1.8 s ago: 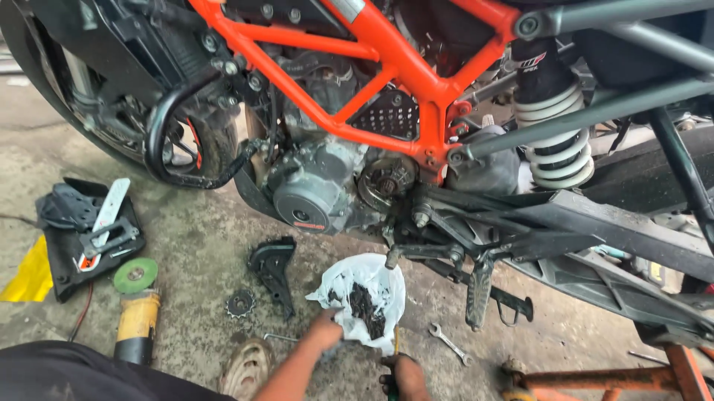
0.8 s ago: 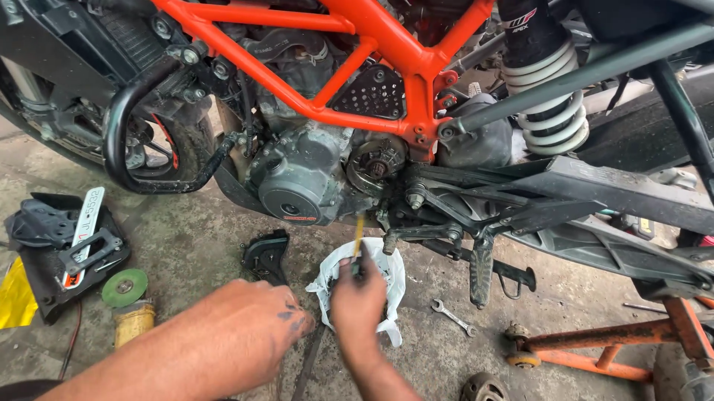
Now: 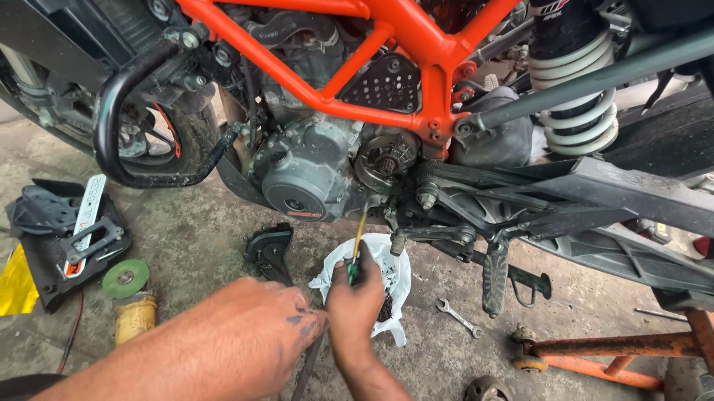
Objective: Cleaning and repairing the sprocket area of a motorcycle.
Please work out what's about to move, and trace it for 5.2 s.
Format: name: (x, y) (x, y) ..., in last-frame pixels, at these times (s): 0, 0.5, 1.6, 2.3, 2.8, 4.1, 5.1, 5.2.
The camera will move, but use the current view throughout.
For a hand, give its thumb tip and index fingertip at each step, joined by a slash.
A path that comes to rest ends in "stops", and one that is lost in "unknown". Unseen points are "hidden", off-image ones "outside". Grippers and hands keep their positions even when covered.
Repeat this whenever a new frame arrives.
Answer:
yellow-shaft screwdriver with green handle: (356, 252) (370, 247) (374, 247) (377, 252) (375, 255) (379, 253) (391, 245) (380, 245)
left hand: (286, 348)/(284, 346) (293, 346)/(297, 339) (303, 355)/(308, 341) (310, 351)/(313, 342) (303, 354)/(308, 342) (305, 356)/(314, 343) (309, 353)/(315, 343) (309, 351)/(311, 343)
right hand: (340, 264)/(362, 244) (357, 256)/(374, 238) (361, 256)/(378, 239) (364, 260)/(379, 245) (362, 263)/(378, 247) (366, 262)/(385, 246) (377, 255)/(392, 238) (366, 259)/(381, 243)

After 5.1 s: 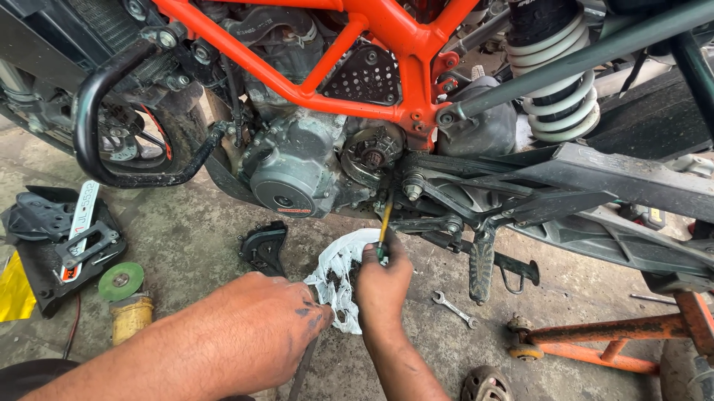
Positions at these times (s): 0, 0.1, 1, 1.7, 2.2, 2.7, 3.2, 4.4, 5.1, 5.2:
yellow-shaft screwdriver with green handle: (383, 236) (372, 237) (379, 228) (378, 227) (381, 224) (374, 229) (389, 226) (375, 218) (384, 218) (385, 217)
left hand: (299, 340)/(306, 330) (300, 338)/(302, 331) (300, 339)/(301, 329) (303, 337)/(305, 330) (305, 326)/(308, 319) (300, 341)/(305, 333) (307, 334)/(308, 325) (304, 329)/(306, 322) (297, 332)/(300, 324) (299, 335)/(300, 326)
right hand: (369, 246)/(384, 230) (359, 251)/(374, 235) (369, 238)/(380, 222) (373, 235)/(380, 220) (371, 233)/(390, 223) (364, 237)/(378, 225) (386, 230)/(386, 215) (362, 226)/(375, 209) (371, 222)/(386, 208) (371, 222)/(386, 206)

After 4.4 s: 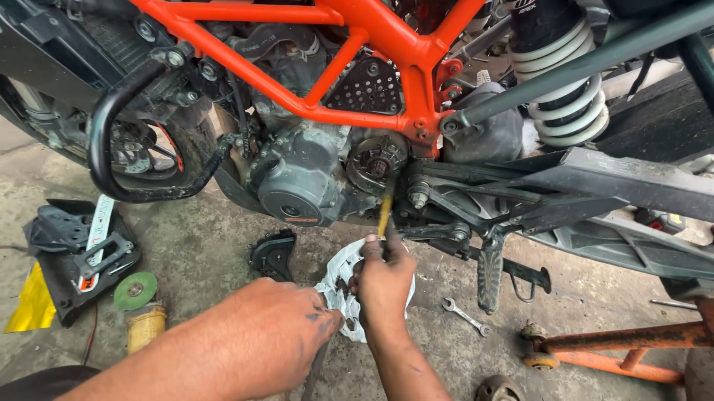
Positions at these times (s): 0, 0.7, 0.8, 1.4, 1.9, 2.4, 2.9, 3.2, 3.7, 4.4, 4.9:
yellow-shaft screwdriver with green handle: (382, 228) (390, 228) (391, 227) (387, 230) (407, 218) (411, 235) (407, 208) (403, 209) (421, 224) (401, 221) (390, 226)
left hand: (313, 342)/(315, 336) (306, 346)/(309, 337) (308, 348)/(309, 339) (314, 352)/(313, 339) (312, 357)/(311, 343) (310, 357)/(314, 346) (325, 348)/(314, 342) (322, 351)/(315, 343) (305, 348)/(302, 338) (315, 344)/(308, 337) (309, 345)/(303, 336)
right hand: (368, 237)/(381, 219) (377, 233)/(392, 218) (378, 232)/(392, 216) (375, 239)/(386, 221) (408, 223)/(398, 215) (402, 238)/(407, 221) (397, 237)/(415, 212) (397, 238)/(412, 209) (434, 227)/(428, 225) (385, 238)/(409, 213) (379, 238)/(399, 211)

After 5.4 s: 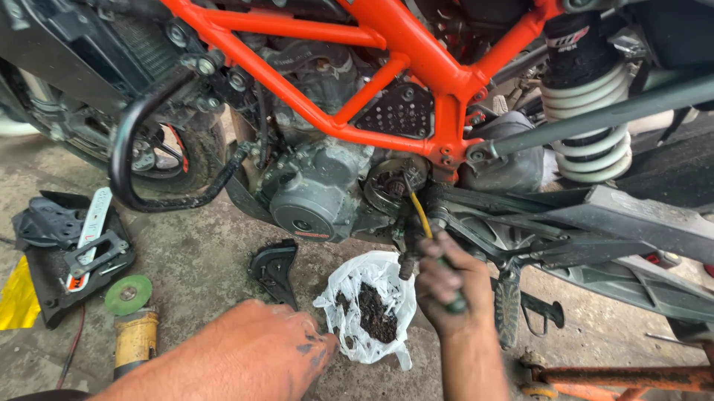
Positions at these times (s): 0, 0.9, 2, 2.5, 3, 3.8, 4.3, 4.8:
yellow-shaft screwdriver with green handle: (427, 232) (398, 228) (396, 242) (389, 237) (377, 245) (396, 234) (382, 245) (372, 249)
left hand: (307, 369)/(305, 356) (316, 369)/(311, 357) (312, 364)/(311, 351) (313, 367)/(312, 355) (317, 367)/(314, 355) (312, 368)/(315, 353) (319, 372)/(321, 357) (313, 371)/(314, 360)
right hand: (447, 237)/(441, 237) (404, 236)/(397, 218) (386, 245)/(402, 228) (378, 246)/(397, 220) (367, 250)/(383, 229) (387, 250)/(403, 220) (379, 256)/(389, 237) (369, 257)/(367, 249)

